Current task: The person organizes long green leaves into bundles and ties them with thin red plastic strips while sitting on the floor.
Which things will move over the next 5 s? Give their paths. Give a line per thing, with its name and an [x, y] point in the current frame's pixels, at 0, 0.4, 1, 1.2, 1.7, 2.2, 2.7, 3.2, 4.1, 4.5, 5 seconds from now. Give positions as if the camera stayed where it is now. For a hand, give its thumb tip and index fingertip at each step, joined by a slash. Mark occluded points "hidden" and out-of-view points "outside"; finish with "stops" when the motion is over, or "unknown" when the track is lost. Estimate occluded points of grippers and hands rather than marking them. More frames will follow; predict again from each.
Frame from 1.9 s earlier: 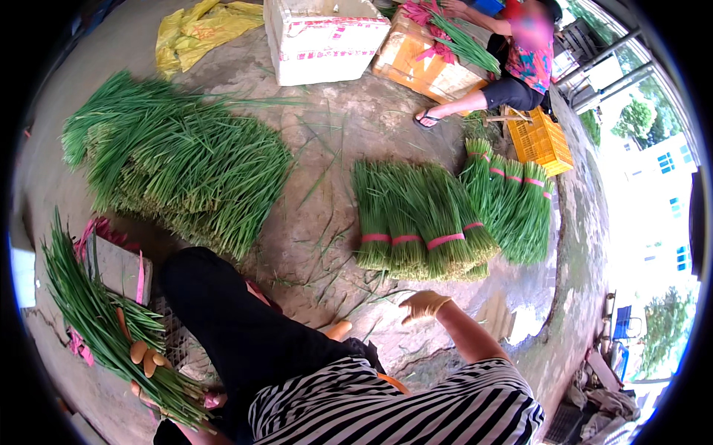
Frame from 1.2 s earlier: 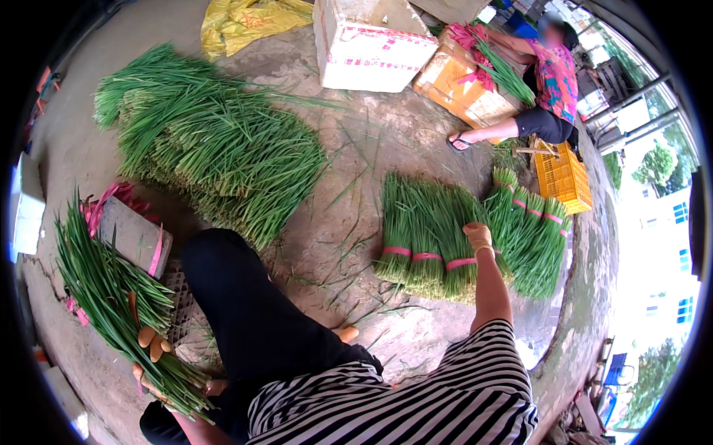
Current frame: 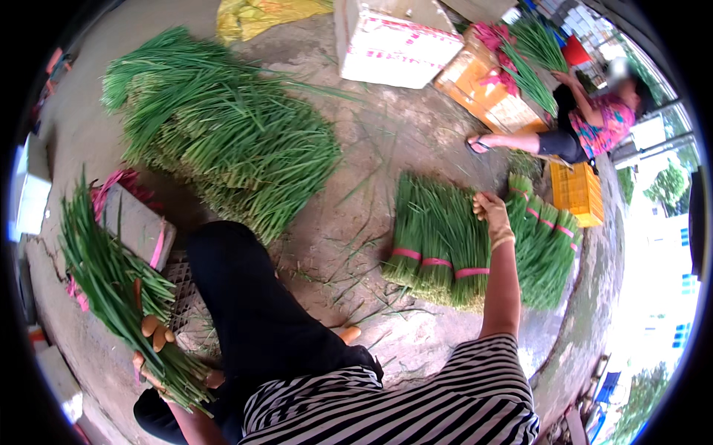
bunch of long green leaves: [120, 303] [113, 251] [99, 189] [66, 178] [42, 217] [97, 420] outside [154, 443] outside outside outside
left hand: [144, 353]/[138, 291] [140, 285]/[151, 250] [167, 246]/[104, 223] [122, 218]/[79, 196] [73, 223]/[62, 214] [95, 413]/[81, 394] outside/[129, 437] [140, 439]/[136, 431] [139, 443]/[135, 434] outside outside
right hand: [479, 197]/[475, 200] [279, 228]/[267, 187] [101, 231]/[99, 213] [71, 232]/[65, 196] [43, 260]/[38, 227] [144, 436]/[119, 408] [160, 436]/[136, 420] [186, 440]/[181, 441] [170, 419]/[170, 408] [194, 379]/[190, 373] [180, 432]/[178, 424]

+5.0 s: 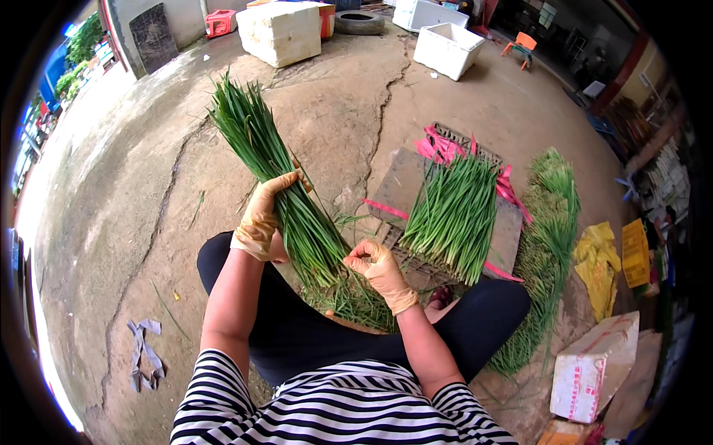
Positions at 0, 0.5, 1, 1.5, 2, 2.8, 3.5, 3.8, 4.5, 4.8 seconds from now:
bunch of long green leaves: [283, 184] [268, 186] [275, 190] [277, 183] [290, 179] [322, 192] [316, 190] [315, 190] [315, 189] [310, 184]
left hand: [294, 175]/[299, 169] [270, 166]/[276, 155] [273, 163]/[279, 156] [284, 170]/[287, 162] [302, 175]/[303, 172] [332, 178]/[336, 181] [328, 170]/[331, 168] [327, 171]/[330, 170] [326, 167]/[329, 168] [317, 162]/[319, 167]
right hand: [344, 262]/[352, 261] [360, 252]/[359, 247] [354, 261]/[346, 267] [369, 288]/[374, 292] [348, 254]/[368, 218] [331, 240]/[329, 212] [339, 237]/[337, 227] [349, 230]/[348, 221] [340, 254]/[341, 230] [399, 235]/[390, 251]

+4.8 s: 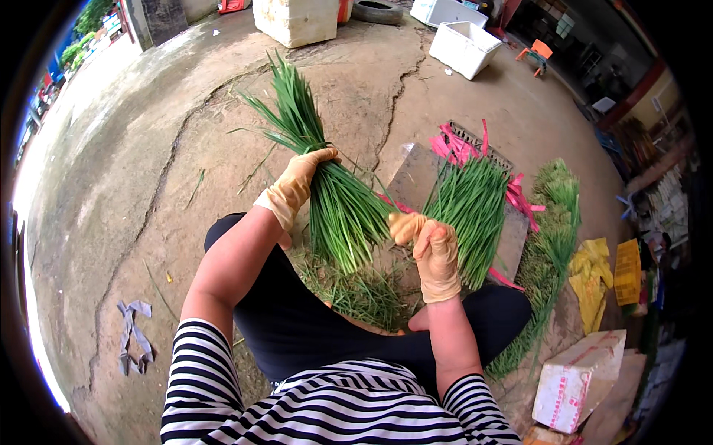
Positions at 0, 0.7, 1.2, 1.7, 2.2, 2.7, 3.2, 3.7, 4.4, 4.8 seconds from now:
bunch of long green leaves: [323, 172] [290, 148] [281, 139] stops
left hand: [332, 149]/[334, 155] [268, 121]/[276, 126] [250, 116]/[263, 118] [254, 119]/[268, 119] [245, 117]/[257, 119] [248, 116]/[261, 118] stops
right hand: [424, 238]/[410, 253] [332, 188]/[334, 190] [358, 182]/[363, 179] [349, 179]/[349, 173] [397, 191]/[382, 191] [372, 194]/[367, 193] [366, 183]/[360, 182] [346, 186]/[344, 181] [310, 218]/[318, 217] [354, 186]/[357, 188]

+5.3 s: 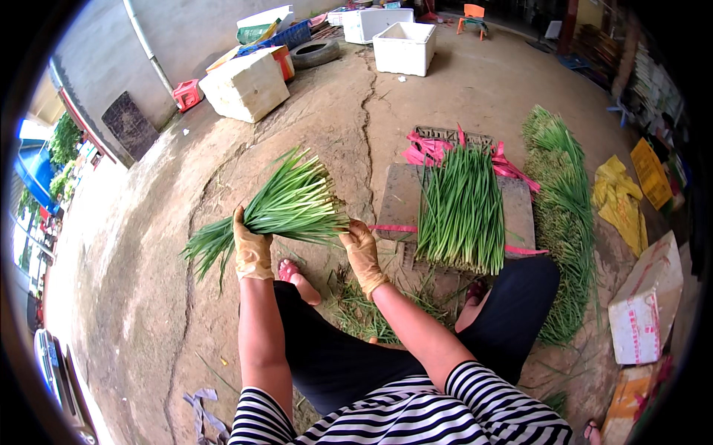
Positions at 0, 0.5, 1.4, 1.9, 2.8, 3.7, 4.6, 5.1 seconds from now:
bunch of long green leaves: [272, 214] [267, 214] [270, 214] [269, 217] [258, 220] [269, 220] stops
right hand: [337, 230]/[340, 221] [357, 237]/[358, 233] [349, 233]/[352, 233] [304, 289]/[319, 289] [373, 285]/[382, 279] [360, 224]/[354, 239] [368, 227]/[362, 237] [354, 254]/[352, 246]

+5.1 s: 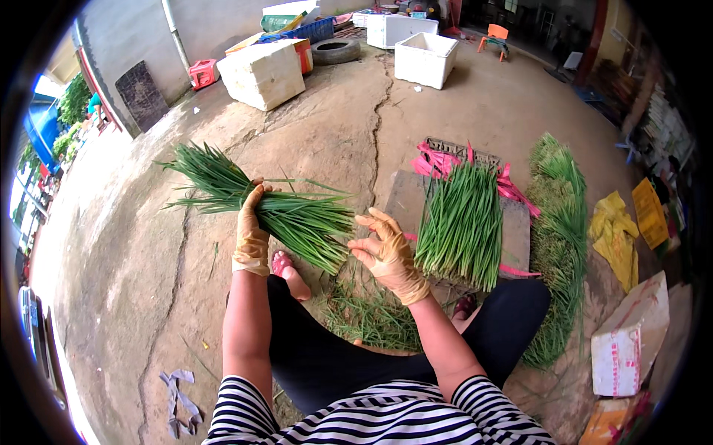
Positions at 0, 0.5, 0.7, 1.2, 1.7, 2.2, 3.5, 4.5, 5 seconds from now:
bunch of long green leaves: [271, 208] [284, 208] [282, 210] [276, 211] [281, 207] [276, 209] [284, 217] [294, 219] [295, 219]
left hand: [260, 186]/[261, 179] [290, 190]/[292, 182] [278, 188]/[279, 179] [261, 187]/[262, 183] [270, 189]/[272, 177] [272, 191]/[274, 178] [274, 196]/[282, 180] [301, 209]/[307, 200] [305, 209]/[308, 200]
right hand: [357, 253]/[356, 244] [337, 245]/[340, 238] [374, 251]/[370, 254] [392, 274]/[382, 285] [361, 234]/[358, 232] [391, 224]/[390, 221] [354, 243]/[373, 237] [371, 234]/[372, 238] [368, 245]/[367, 250]

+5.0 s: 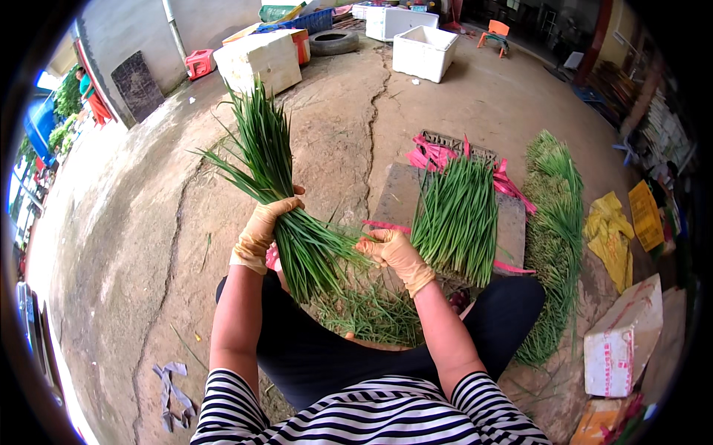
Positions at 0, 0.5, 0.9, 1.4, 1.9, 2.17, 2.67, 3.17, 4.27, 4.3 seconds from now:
bunch of long green leaves: [286, 211] [285, 210] [269, 209] [279, 211] [271, 210] [279, 210] [276, 210] [285, 213] [270, 211] [272, 209]
left hand: [297, 201]/[300, 192] [295, 198]/[298, 193] [269, 188]/[275, 187] [282, 190]/[288, 191] [270, 184]/[272, 192] [280, 187]/[283, 195] [275, 186]/[279, 194] [291, 192]/[292, 198] [268, 188]/[274, 184] [270, 188]/[275, 182]
right hand: [361, 238]/[360, 243] [371, 245]/[370, 255] [409, 241]/[400, 253] [353, 239]/[352, 231] [400, 233]/[390, 239] [358, 232]/[354, 228] [364, 233]/[361, 236] [345, 226]/[363, 227] [365, 228]/[353, 231] [365, 230]/[354, 233]

